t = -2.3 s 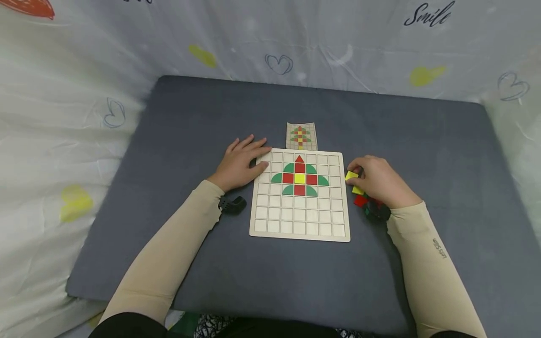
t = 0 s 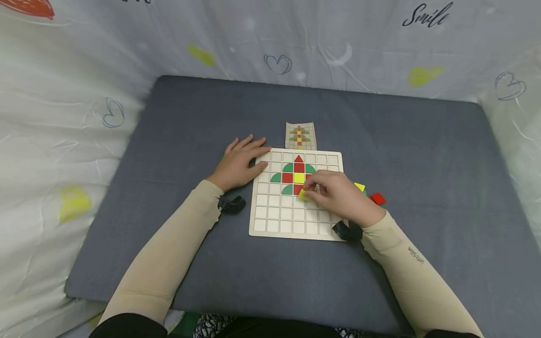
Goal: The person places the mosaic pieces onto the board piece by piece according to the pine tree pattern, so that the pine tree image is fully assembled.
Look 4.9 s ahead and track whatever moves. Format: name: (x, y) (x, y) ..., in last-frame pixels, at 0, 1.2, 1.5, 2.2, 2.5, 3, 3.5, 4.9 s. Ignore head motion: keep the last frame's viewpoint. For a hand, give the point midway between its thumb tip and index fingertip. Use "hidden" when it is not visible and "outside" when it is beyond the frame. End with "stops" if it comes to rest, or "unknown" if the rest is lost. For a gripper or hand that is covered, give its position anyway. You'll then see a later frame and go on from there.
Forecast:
right hand: (302, 196) (295, 202) (295, 201) (298, 201) (303, 197) (328, 179) (355, 171) (370, 199)

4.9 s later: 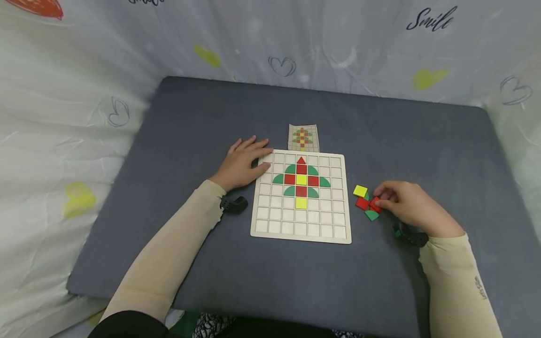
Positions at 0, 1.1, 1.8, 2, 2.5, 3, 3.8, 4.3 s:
red square tile: (383, 199) (335, 196) (317, 202) stops
right hand: (373, 202) (333, 194) (315, 201) (314, 202) (311, 202) (310, 203) (322, 196) (345, 185)

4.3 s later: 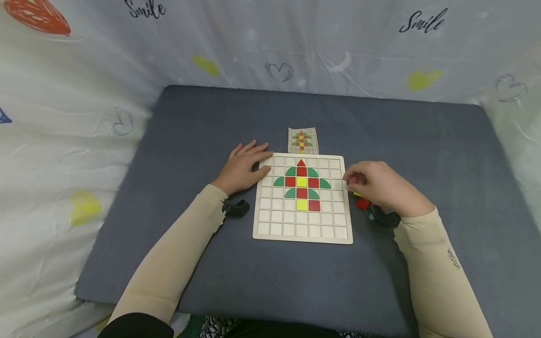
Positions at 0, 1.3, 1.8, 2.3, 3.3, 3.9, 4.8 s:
green quarter-circle tile: hidden (363, 192) (364, 189) (359, 182) (329, 197) (325, 204) (325, 205)
right hand: (344, 186) (360, 195) (363, 192) (359, 184) (330, 198) (327, 205) (326, 206)

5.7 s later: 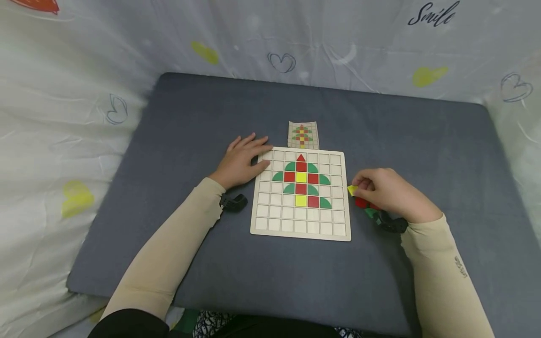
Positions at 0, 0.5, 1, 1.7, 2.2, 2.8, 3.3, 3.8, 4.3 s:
red square tile: (361, 202) (361, 201) (359, 203) (342, 193) (319, 191) (300, 189) (290, 195) (288, 200) (288, 200)
right hand: (351, 192) (357, 203) (356, 207) (343, 193) (319, 192) (300, 190) (290, 194) (288, 197) (287, 198)

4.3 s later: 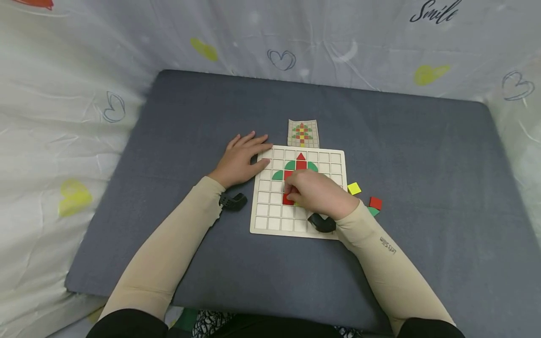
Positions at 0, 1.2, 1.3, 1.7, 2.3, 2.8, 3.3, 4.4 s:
green quarter-circle tile: (374, 211) (374, 211) (374, 211) (374, 211) (374, 211) (369, 210) (368, 210) (350, 200)
right hand: (287, 197) (305, 191) (311, 189) (336, 187) (361, 198) (369, 212) (367, 214) (353, 205)

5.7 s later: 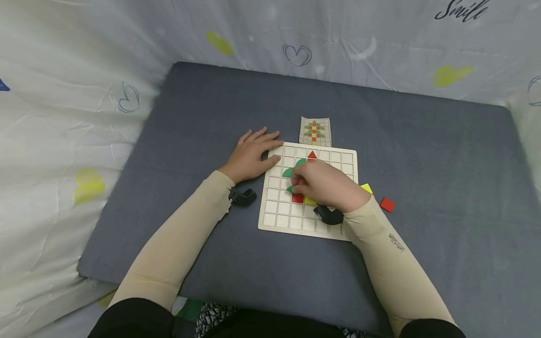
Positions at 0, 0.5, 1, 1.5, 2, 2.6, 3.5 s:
green quarter-circle tile: (291, 189) (285, 194) stops
right hand: (293, 191) (285, 194) (284, 195) (285, 188) (304, 175) (331, 166) (360, 193)

